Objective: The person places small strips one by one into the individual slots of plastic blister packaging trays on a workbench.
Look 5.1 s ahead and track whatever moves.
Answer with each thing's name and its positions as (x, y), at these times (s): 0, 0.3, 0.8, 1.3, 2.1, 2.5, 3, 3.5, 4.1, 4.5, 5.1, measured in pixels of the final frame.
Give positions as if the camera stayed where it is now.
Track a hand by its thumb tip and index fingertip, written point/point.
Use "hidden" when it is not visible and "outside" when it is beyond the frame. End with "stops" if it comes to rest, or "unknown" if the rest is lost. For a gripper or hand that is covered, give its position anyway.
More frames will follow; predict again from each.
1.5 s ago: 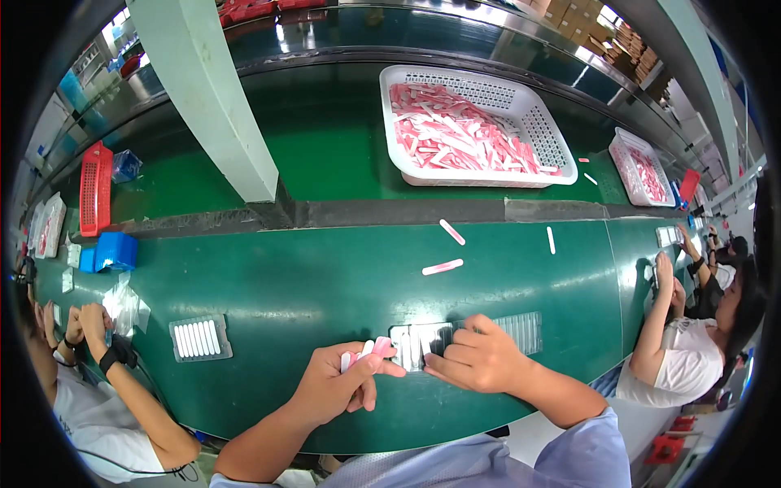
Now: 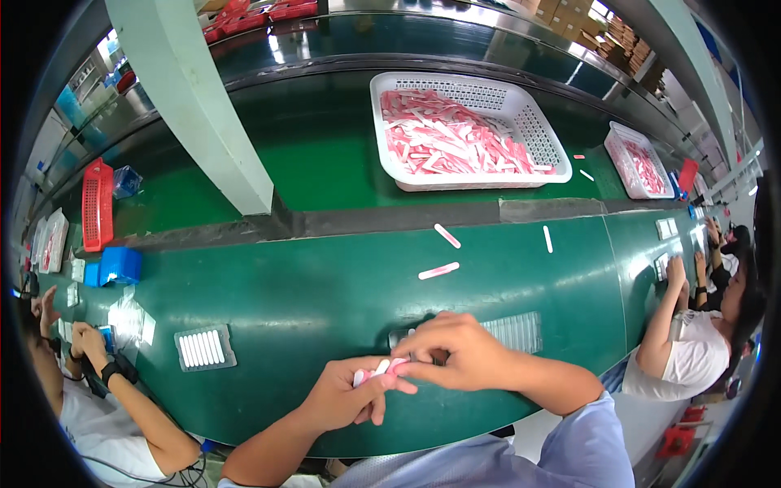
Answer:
bunch of pink and white strips: (376, 371) (368, 361) (370, 362) (370, 361) (375, 375) (388, 393) (378, 383) (373, 378) (368, 385) (363, 378) (362, 375)
pink and white strip: hidden hidden hidden hidden hidden hidden hidden hidden (460, 343) (470, 333) (488, 323)
left hand: (392, 370)/(408, 367) (380, 361)/(395, 358) (383, 363)/(395, 359) (384, 358)/(396, 361) (389, 376)/(405, 371) (408, 395)/(421, 397) (394, 384)/(408, 379) (386, 380)/(399, 375) (390, 386)/(406, 382) (382, 377)/(399, 377) (380, 373)/(397, 375)
right hand: (405, 367)/(403, 353) (450, 340)/(447, 339) (439, 344)/(435, 326) (441, 352)/(441, 343) (453, 366)/(457, 356) (423, 395)/(422, 378) (454, 355)/(457, 351) (449, 350)/(436, 317) (474, 341)/(476, 336) (475, 329)/(480, 327) (478, 327)/(477, 304)

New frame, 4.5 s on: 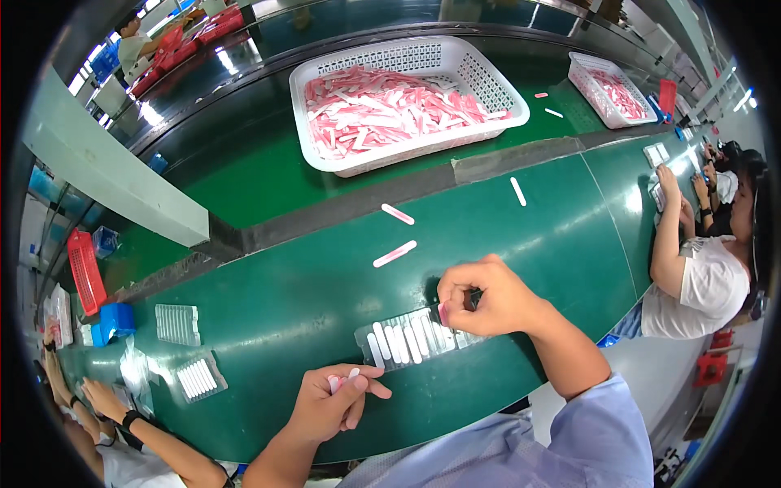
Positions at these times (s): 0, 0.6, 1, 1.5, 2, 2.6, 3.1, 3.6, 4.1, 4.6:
bunch of pink and white strips: (343, 381) (340, 377) (345, 377) (347, 372) (368, 388) (361, 386) (354, 376) (347, 374) (347, 381) (310, 398)
pink and white strip: (443, 315) (457, 302) (438, 304) (428, 319) hidden hidden hidden hidden hidden hidden
left hand: (362, 377)/(381, 373) (358, 373)/(378, 371) (366, 383)/(376, 359) (359, 381)/(377, 356) (377, 389)/(393, 366) (378, 387)/(394, 374) (360, 376)/(381, 366) (355, 377)/(375, 355) (375, 378)/(374, 356) (390, 380)/(381, 351)
right hand: (448, 310)/(453, 307) (446, 309)/(441, 284) (442, 315)/(423, 276) (433, 334)/(420, 311) (397, 384)/(387, 357) (404, 374)/(397, 362) (456, 337)/(467, 337) (460, 362)/(451, 343) (455, 350)/(435, 322) (438, 380)/(406, 344)

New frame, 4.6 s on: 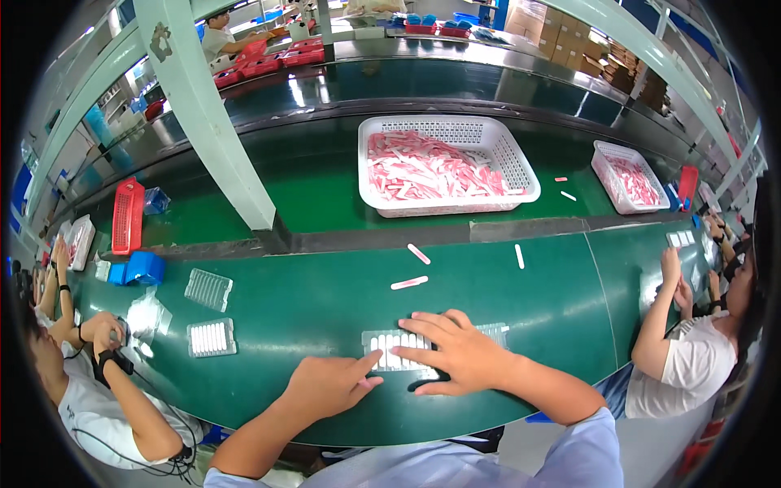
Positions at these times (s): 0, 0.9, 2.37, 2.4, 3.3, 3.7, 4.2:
bunch of pink and white strips: (306, 380) (249, 386) (326, 356) (345, 357) (338, 338) (333, 346) (324, 341)
clear plastic blister tray: (402, 350) (204, 340) stops
clear plastic blister tray: (209, 289) (209, 289) (324, 342) (336, 342) (383, 331) (375, 328) (375, 328)
stack of clear blister trays: (478, 342) (390, 350) (447, 343) (446, 342) (456, 318) stops
left hand: (379, 384)/(378, 358) (267, 378)/(255, 361) (342, 347)/(317, 338) (364, 352)/(339, 344) (350, 343)/(369, 336) (342, 348)/(369, 339) (347, 347)/(364, 334)
right hand: (420, 391)/(401, 353) (420, 369)/(411, 326) (456, 366)/(454, 334) (452, 366)/(449, 333) (433, 351)/(418, 319) (348, 341)/(333, 317) (348, 338)/(347, 334)

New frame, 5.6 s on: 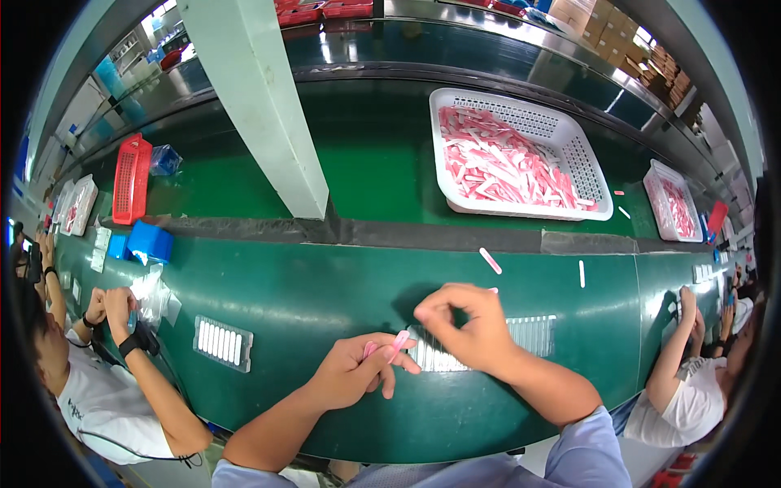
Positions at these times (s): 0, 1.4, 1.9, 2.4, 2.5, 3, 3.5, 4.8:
bunch of pink and white strips: (384, 349) (400, 371) (368, 339) (394, 364) (395, 371) (380, 361) (380, 362) (381, 353)
left hand: (392, 345)/(412, 348) (416, 375)/(436, 371) (383, 348)/(398, 314) (409, 376)/(426, 342) (413, 384)/(425, 335) (410, 367)/(421, 376) (412, 365)/(422, 365) (400, 350)/(407, 354)
right hand: (421, 315)/(423, 315) (427, 367)/(427, 361) (432, 384)/(434, 363) (422, 364)/(419, 348) (412, 378)/(409, 366) (426, 368)/(411, 354) (434, 357)/(431, 353) (453, 372)/(453, 358)

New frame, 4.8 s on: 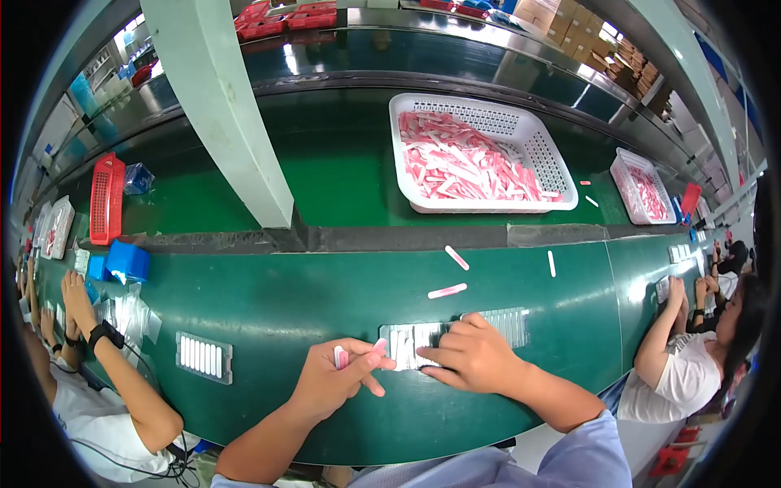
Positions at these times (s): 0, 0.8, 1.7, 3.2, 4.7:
bunch of pink and white strips: (356, 355) (364, 372) hidden (378, 384) (389, 393)
pink and white strip: hidden (432, 326) (428, 346) hidden hidden
left hand: (375, 351)/(383, 354) (378, 372)/(381, 359) (401, 386)/(408, 367) (404, 373)/(402, 366) (402, 412)/(420, 372)
right hand: (430, 369)/(428, 355) (453, 318)/(448, 322) (443, 340)/(446, 334) (422, 371)/(418, 340) (395, 395)/(391, 385)

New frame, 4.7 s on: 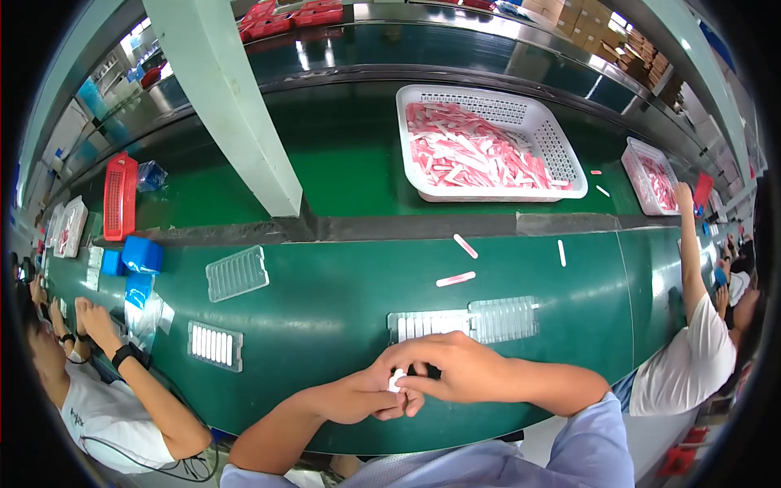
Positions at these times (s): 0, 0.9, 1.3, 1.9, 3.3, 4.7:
bunch of pink and white strips: (397, 381) (404, 359) (401, 354) (402, 356) (400, 350) (405, 361)
left hand: (409, 400)/(429, 361) (401, 364)/(420, 365) (397, 360)/(420, 358) (398, 359)/(417, 358) (400, 357)/(408, 354) (409, 369)/(415, 364)
right hand: (403, 382)/(398, 372) (416, 361)/(397, 346) (429, 358)/(389, 330) (420, 345)/(418, 346) (422, 355)/(416, 348) (421, 365)/(422, 360)

